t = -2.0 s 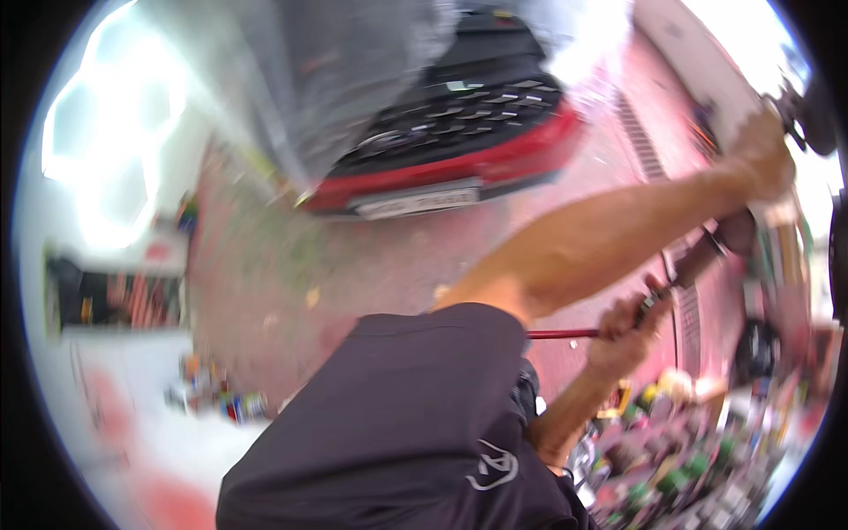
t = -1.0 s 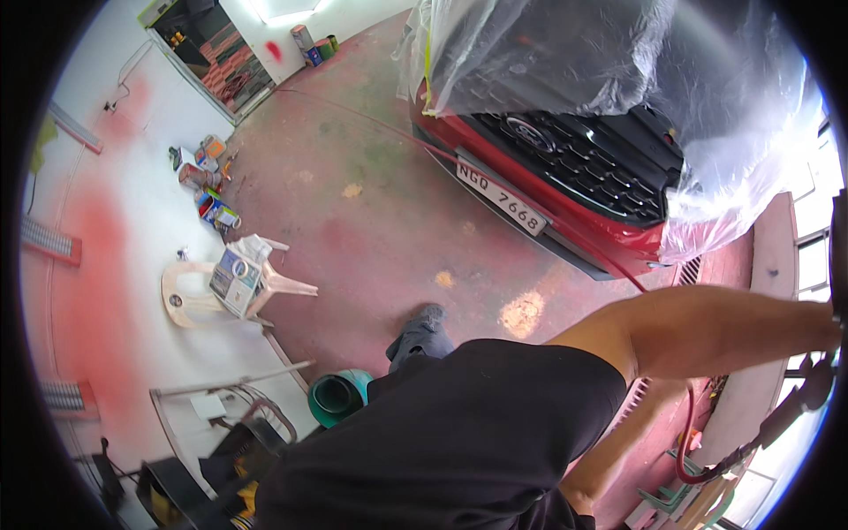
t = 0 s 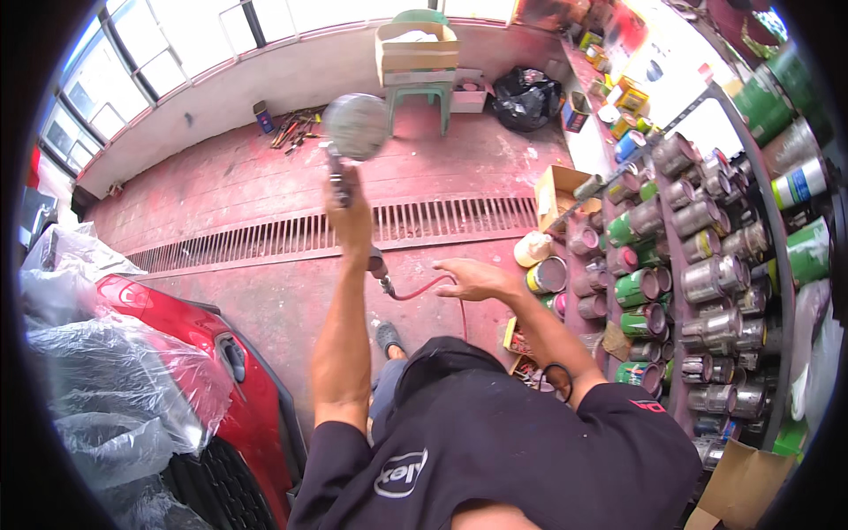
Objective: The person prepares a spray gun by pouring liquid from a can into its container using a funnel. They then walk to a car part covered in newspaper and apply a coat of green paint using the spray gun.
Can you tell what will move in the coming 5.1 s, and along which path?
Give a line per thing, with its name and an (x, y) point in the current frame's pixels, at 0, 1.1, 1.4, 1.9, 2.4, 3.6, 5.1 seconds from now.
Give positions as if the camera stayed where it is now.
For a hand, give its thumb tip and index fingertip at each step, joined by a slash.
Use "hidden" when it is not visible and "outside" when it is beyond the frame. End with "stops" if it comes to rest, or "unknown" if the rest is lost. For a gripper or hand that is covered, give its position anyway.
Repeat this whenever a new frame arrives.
metal spray gun with paint cup: (342, 172) (494, 115) (497, 85) (497, 55) (521, 61) (507, 68) (538, 86)
round paint-speckled cup lid: (358, 123) (528, 96) (519, 56) (516, 31) (543, 37) (594, 105) hidden
white paper funnel: (608, 114) (608, 114) (608, 114) (608, 114) (608, 114) (608, 114) (531, 86)
left hand: (356, 169)/(351, 176) (493, 119)/(489, 110) (497, 89)/(496, 83) (498, 60)/(500, 54) (525, 65)/(523, 60) (513, 71)/(509, 73) (529, 85)/(525, 84)
right hand: (439, 293)/(438, 264) (505, 96)/(538, 88) (508, 57)/(525, 48) (508, 33)/(518, 24) (536, 39)/(543, 32) (590, 106)/(598, 108) (589, 90)/(602, 95)

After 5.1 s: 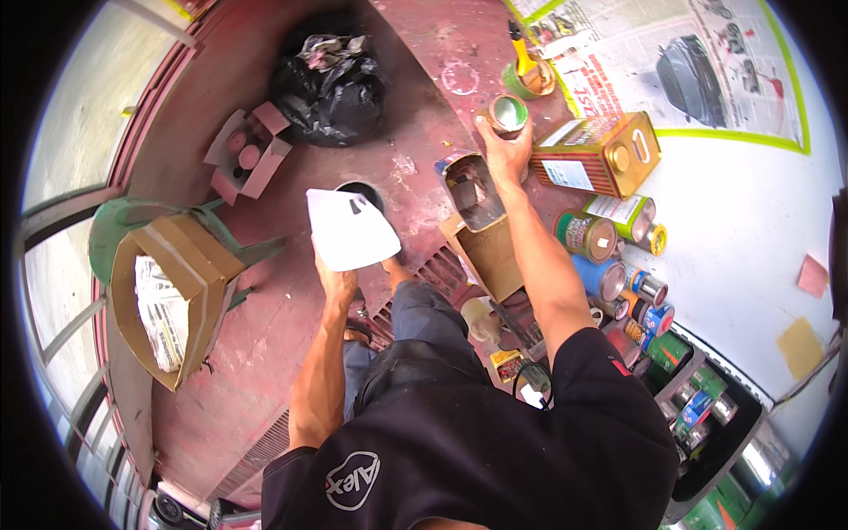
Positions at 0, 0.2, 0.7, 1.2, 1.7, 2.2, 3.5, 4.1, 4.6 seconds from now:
metal spray gun with paint cup: (360, 199) (320, 207) (343, 213) (345, 215) (342, 212) (343, 209) (358, 206) hidden hidden
white paper funnel: (352, 229) (364, 213) (400, 172) (417, 163) (416, 159) (422, 161) (429, 156) (362, 196) (343, 214)
small open tin can with green-stained rim: (506, 117) (500, 114) (434, 173) (412, 183) (401, 187) (403, 177) (378, 214) (464, 146) (516, 116)
left hand: (350, 239)/(338, 228) (352, 232)/(331, 218) (355, 215)/(335, 206) (356, 217)/(339, 208) (355, 216)/(340, 209) (356, 217)/(340, 206) (368, 216)/(350, 203) (350, 233)/(340, 219) (328, 244)/(332, 229)
right hand: (480, 120)/(514, 105) (470, 130)/(510, 94) (440, 201)/(461, 118) (437, 196)/(424, 133) (424, 198)/(401, 140) (427, 192)/(388, 142) (412, 215)/(355, 228) (434, 172)/(489, 113) (490, 118)/(538, 121)

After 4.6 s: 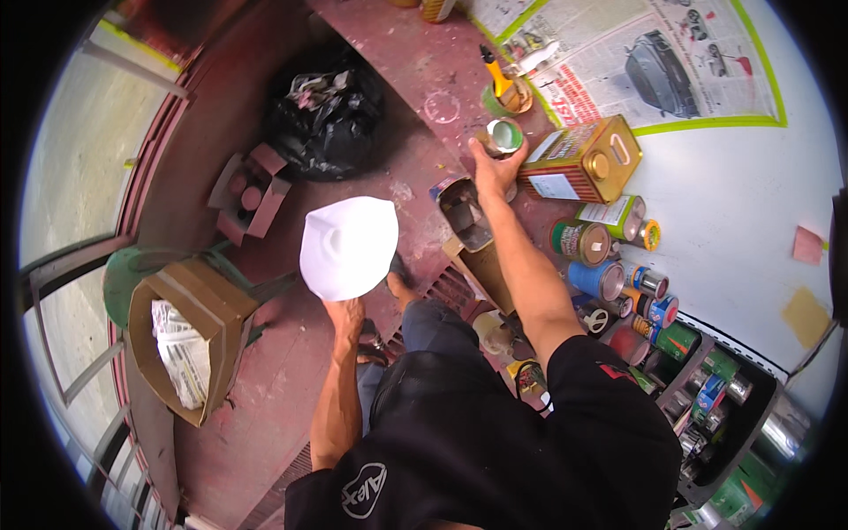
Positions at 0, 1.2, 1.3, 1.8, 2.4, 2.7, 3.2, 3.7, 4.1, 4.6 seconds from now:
metal spray gun with paint cup: hidden (355, 250) (357, 249) (361, 248) (362, 244) (360, 247) (354, 247) (336, 250) (317, 270) (291, 293)
white paper funnel: (348, 248) (382, 239) (385, 237) (401, 222) (403, 229) (402, 223) (401, 228) (505, 151) (511, 132) (511, 132)
left hand: (337, 276)/(339, 262) (377, 260)/(355, 242) (376, 258)/(357, 242) (374, 250)/(361, 242) (376, 248)/(360, 242) (373, 248)/(360, 242) (368, 250)/(355, 242) (348, 252)/(342, 251) (328, 267)/(323, 265) (304, 290)/(299, 288)
right hand: (475, 142)/(522, 139) (393, 202)/(395, 197) (394, 201)/(396, 197) (412, 197)/(409, 195) (414, 206)/(417, 195) (413, 207)/(416, 199) (415, 206)/(408, 210) (525, 150)/(513, 148) (522, 164)/(510, 167) (447, 196)/(443, 199)

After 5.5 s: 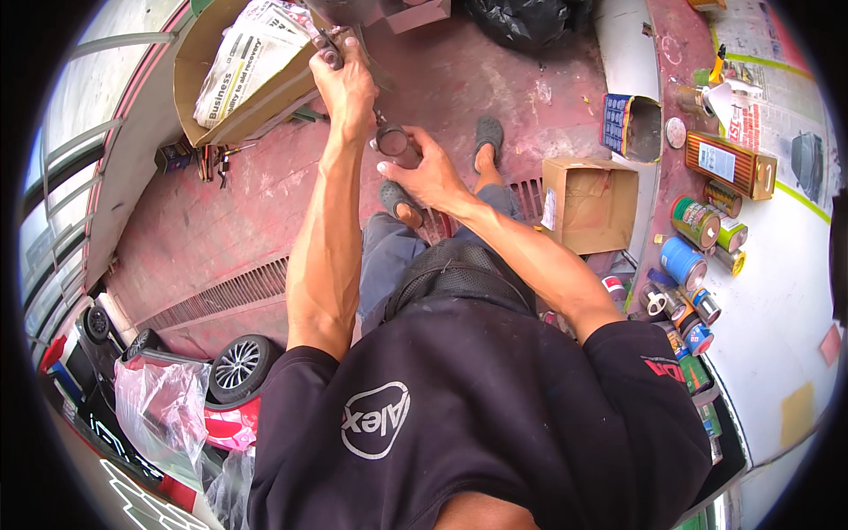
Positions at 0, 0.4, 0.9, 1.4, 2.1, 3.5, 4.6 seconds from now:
metal spray gun with paint cup: (327, 48) (273, 70) (224, 101) (191, 136) (182, 215) (313, 374) (334, 347)
round paint-speckled cup lid: (676, 132) (676, 132) (676, 132) (676, 132) (676, 132) (676, 132) (343, 292)
red air hose: hidden hidden hidden hidden (377, 282) (422, 335) (399, 426)
left hand: (354, 38)/(342, 46) (298, 55)/(288, 62) (247, 83)/(243, 92) (216, 118)/(214, 118) (194, 207)/(187, 208) (312, 368)/(309, 359) (336, 348)/(333, 341)
right hand: (384, 160)/(391, 136) (354, 167)/(359, 164) (331, 209)/(332, 194) (327, 217)/(336, 213) (306, 252)/(327, 247) (503, 202)/(511, 186) (401, 207)/(370, 159)

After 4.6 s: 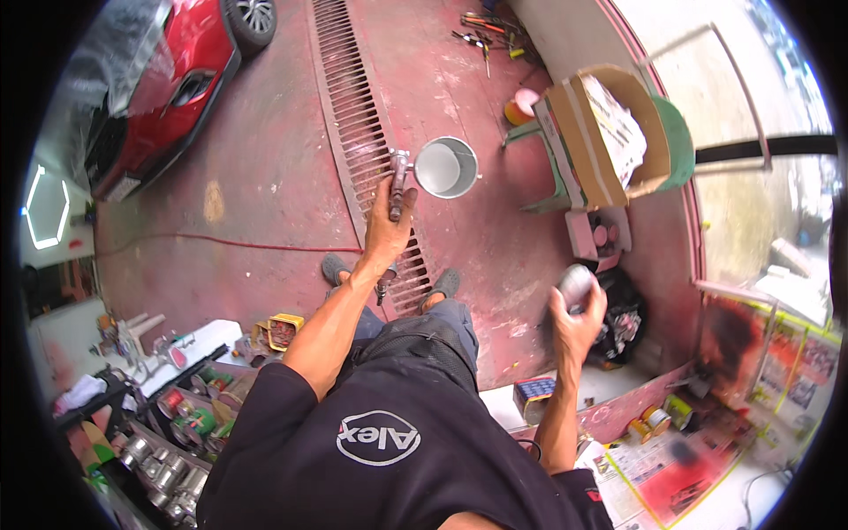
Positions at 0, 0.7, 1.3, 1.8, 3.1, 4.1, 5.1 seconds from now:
metal spray gun with paint cup: (401, 183) (191, 179) (121, 246) (92, 255) (67, 264) (57, 233) (55, 157)
round paint-speckled cup lid: (575, 285) (107, 200) (91, 236) (71, 246) (53, 265) (51, 229) hidden
red air hose: (265, 246) (182, 280) (131, 281) (100, 274) (71, 276) (56, 252) (48, 185)
left hand: (413, 191)/(400, 179) (195, 177)/(191, 178) (117, 233)/(124, 247) (112, 253)/(117, 246) (73, 262)/(75, 258) (55, 234)/(56, 237) (57, 166)/(59, 165)
right hand: (553, 296)/(588, 282) (142, 196)/(125, 143) (138, 255)/(132, 244) (90, 265)/(99, 259) (65, 272)/(70, 269) (59, 236)/(60, 233) (52, 161)/(54, 159)

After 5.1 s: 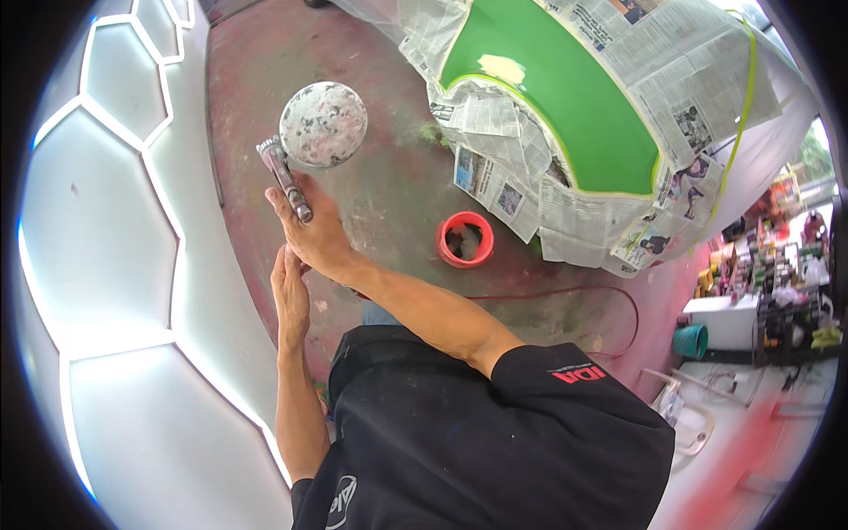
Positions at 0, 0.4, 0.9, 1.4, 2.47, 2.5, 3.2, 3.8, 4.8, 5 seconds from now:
metal spray gun with paint cup: (288, 179) (297, 63) (436, 79) (465, 89) (474, 92) (474, 92) (474, 121) (474, 120) (482, 69) (476, 63)
round paint-speckled cup lid: (325, 123) (359, 42) (487, 94) (508, 99) (520, 103) (520, 102) (509, 136) (513, 133) (522, 72) (521, 63)
red air hose: (583, 289) (486, 169) (462, 110) (393, 66) (481, 97) (475, 98) (391, 108) (392, 109) (411, 65) (413, 64)
left hand: (288, 244)/(308, 239) (274, 121)/(288, 125) (390, 99)/(400, 107) (421, 100)/(427, 109) (433, 104)/(437, 113) (433, 104)/(437, 113) (431, 123)/(436, 131) (432, 124)/(436, 133) (334, 136)/(333, 142) (313, 149)/(311, 152)
right hand: (273, 191)/(282, 186) (280, 62)/(284, 67) (419, 64)/(417, 72) (452, 66)/(456, 74) (463, 68)/(463, 77) (464, 68)/(463, 77) (469, 105)/(459, 114) (470, 103)/(462, 112) (472, 58)/(474, 70) (469, 53)/(470, 65)

